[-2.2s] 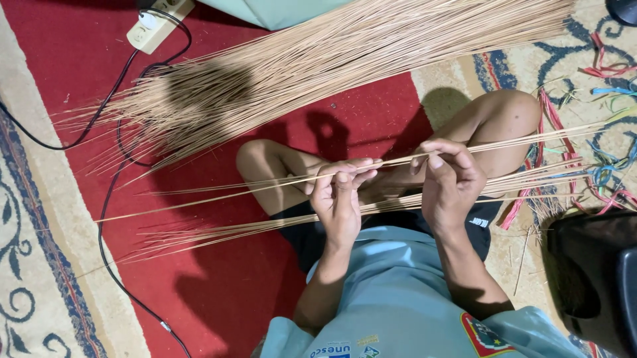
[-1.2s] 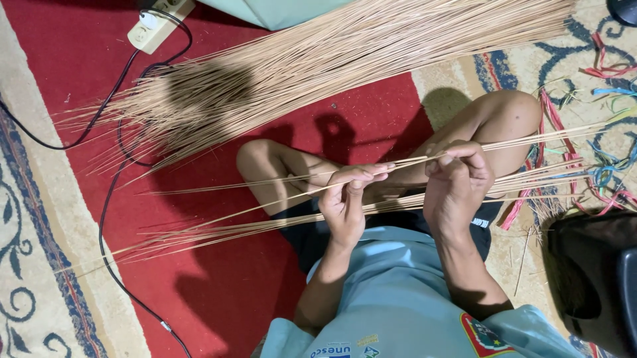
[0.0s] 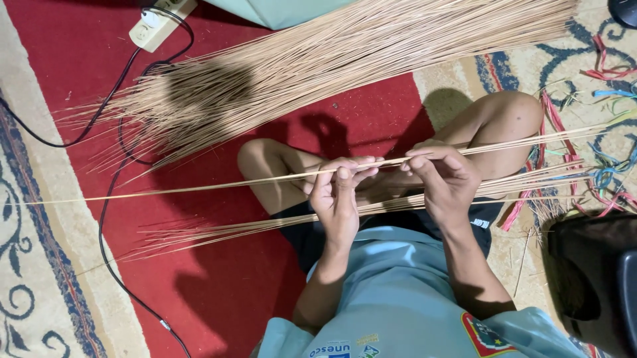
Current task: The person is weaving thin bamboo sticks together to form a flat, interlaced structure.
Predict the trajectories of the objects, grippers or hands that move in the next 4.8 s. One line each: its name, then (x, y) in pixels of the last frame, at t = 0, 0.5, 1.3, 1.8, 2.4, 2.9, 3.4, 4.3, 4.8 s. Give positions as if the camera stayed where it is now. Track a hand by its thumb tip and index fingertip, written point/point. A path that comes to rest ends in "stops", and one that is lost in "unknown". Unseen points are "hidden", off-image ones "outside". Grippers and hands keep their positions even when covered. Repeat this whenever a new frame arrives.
thin bamboo stick: (244, 183) (254, 178) (235, 182) (280, 183) (358, 161) (368, 167) hidden hidden hidden
small bunch of bamboo sticks: (388, 165) (388, 165) (388, 165) (388, 165) (384, 166) (383, 168) (381, 169) (376, 167) (375, 169)
left hand: (340, 169)/(354, 167) (356, 170)/(372, 172) (376, 168)/(369, 167) (327, 170)/(347, 164) (273, 176)/(291, 174) (292, 175)/(304, 187) (335, 193)/(336, 169) (331, 174)/(335, 168) (329, 177)/(336, 172)
right hand: (409, 158)/(411, 153) (452, 147)/(421, 173) (414, 156)/(407, 158) (418, 149)/(411, 154) (577, 121)/(600, 120) (559, 121)/(598, 116) (408, 175)/(408, 148) (408, 162)/(409, 160) (403, 162)/(407, 164)

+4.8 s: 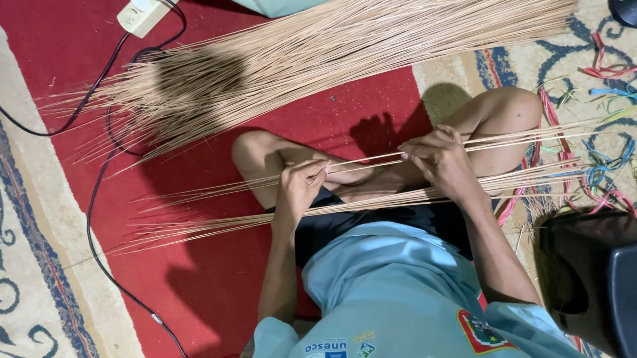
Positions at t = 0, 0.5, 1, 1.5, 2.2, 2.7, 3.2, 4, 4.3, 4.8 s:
thin bamboo stick: hidden hidden hidden hidden hidden hidden (362, 71) (373, 86) (379, 104) (443, 143)
left hand: (326, 171)/(333, 165) (330, 179)/(336, 171) (294, 98)/(292, 91) (269, 76)/(271, 73) (270, 74)/(267, 70) (277, 94)/(277, 89) (313, 86)/(317, 83) (195, 149)/(208, 142) (192, 154)/(212, 155) (250, 155)/(266, 157)
right hand: (402, 157)/(405, 159) (407, 170)/(407, 163) (395, 119)/(398, 96) (379, 106)/(378, 95) (365, 102)/(366, 96) (363, 105)/(363, 99) (358, 76)/(351, 65) (479, 76)/(465, 83) (491, 83)/(472, 89) (376, 140)/(369, 137)

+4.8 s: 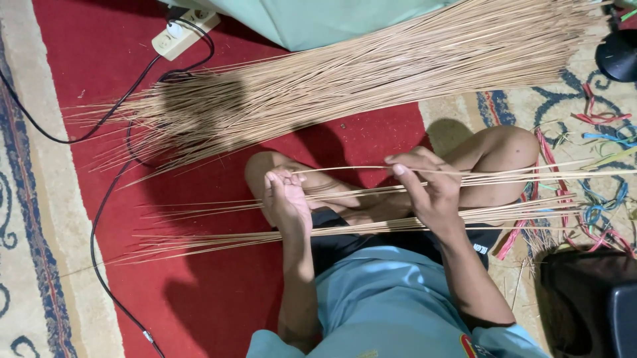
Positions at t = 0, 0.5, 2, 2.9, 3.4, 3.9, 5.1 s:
thin bamboo stick: (453, 172) (455, 205) (441, 176) (438, 171) (433, 173) (429, 166) (428, 173)
left hand: (270, 173)/(284, 175) (287, 169)/(304, 169) (338, 183)/(360, 180) (350, 187)/(361, 184) (341, 185)/(352, 179) (348, 188)/(358, 182) (365, 188)/(370, 182)
right hand: (393, 165)/(386, 162) (393, 176)/(384, 175) (384, 169)/(382, 166) (394, 176)/(388, 180) (383, 178)/(379, 177) (387, 171)/(380, 174) (388, 180)/(383, 182)

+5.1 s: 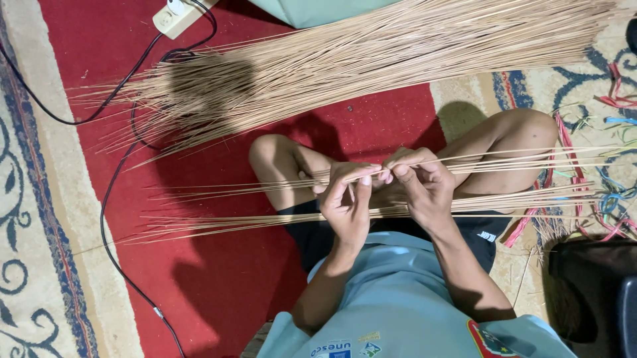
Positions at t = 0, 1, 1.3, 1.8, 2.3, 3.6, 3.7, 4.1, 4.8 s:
thin bamboo stick: (438, 159) (433, 169) (428, 171) (428, 176) (420, 173) (408, 168) (404, 165) (403, 158) (399, 162)
left hand: (370, 174)/(376, 168) (359, 177)/(366, 184) (360, 176)/(371, 180) (362, 185)/(371, 186) (360, 181)/(368, 181) (358, 167)/(370, 171) (347, 166)/(361, 168) (352, 159)/(366, 160) (368, 160)/(382, 161)
right hand: (395, 166)/(390, 168) (392, 174)/(385, 176) (386, 174)/(379, 176) (384, 174)/(380, 188) (397, 167)/(381, 182) (392, 165)/(383, 163) (407, 158)/(393, 151) (401, 154)/(399, 138) (403, 159)/(400, 146)

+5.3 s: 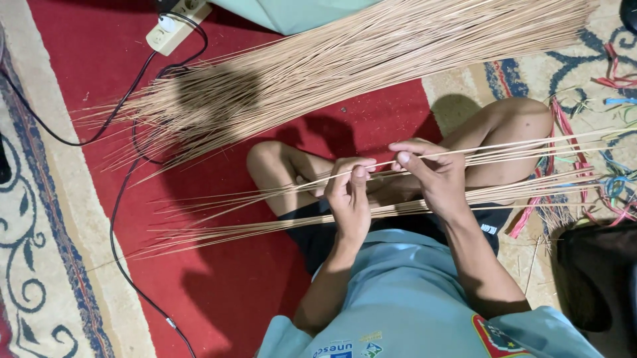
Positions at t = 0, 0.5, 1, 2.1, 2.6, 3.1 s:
thin bamboo stick: (386, 163) (383, 170) (380, 173) (381, 174) (379, 182) (378, 176)
left hand: (357, 163)/(373, 163) (357, 171)/(374, 171) (334, 177)/(353, 176) (366, 176)/(369, 174) (368, 168)/(368, 181) (351, 172)/(363, 179)
right hand: (399, 156)/(392, 148) (402, 156)/(398, 164) (417, 151)/(394, 170) (412, 156)/(403, 169) (382, 179)/(382, 188) (396, 176)/(397, 162)

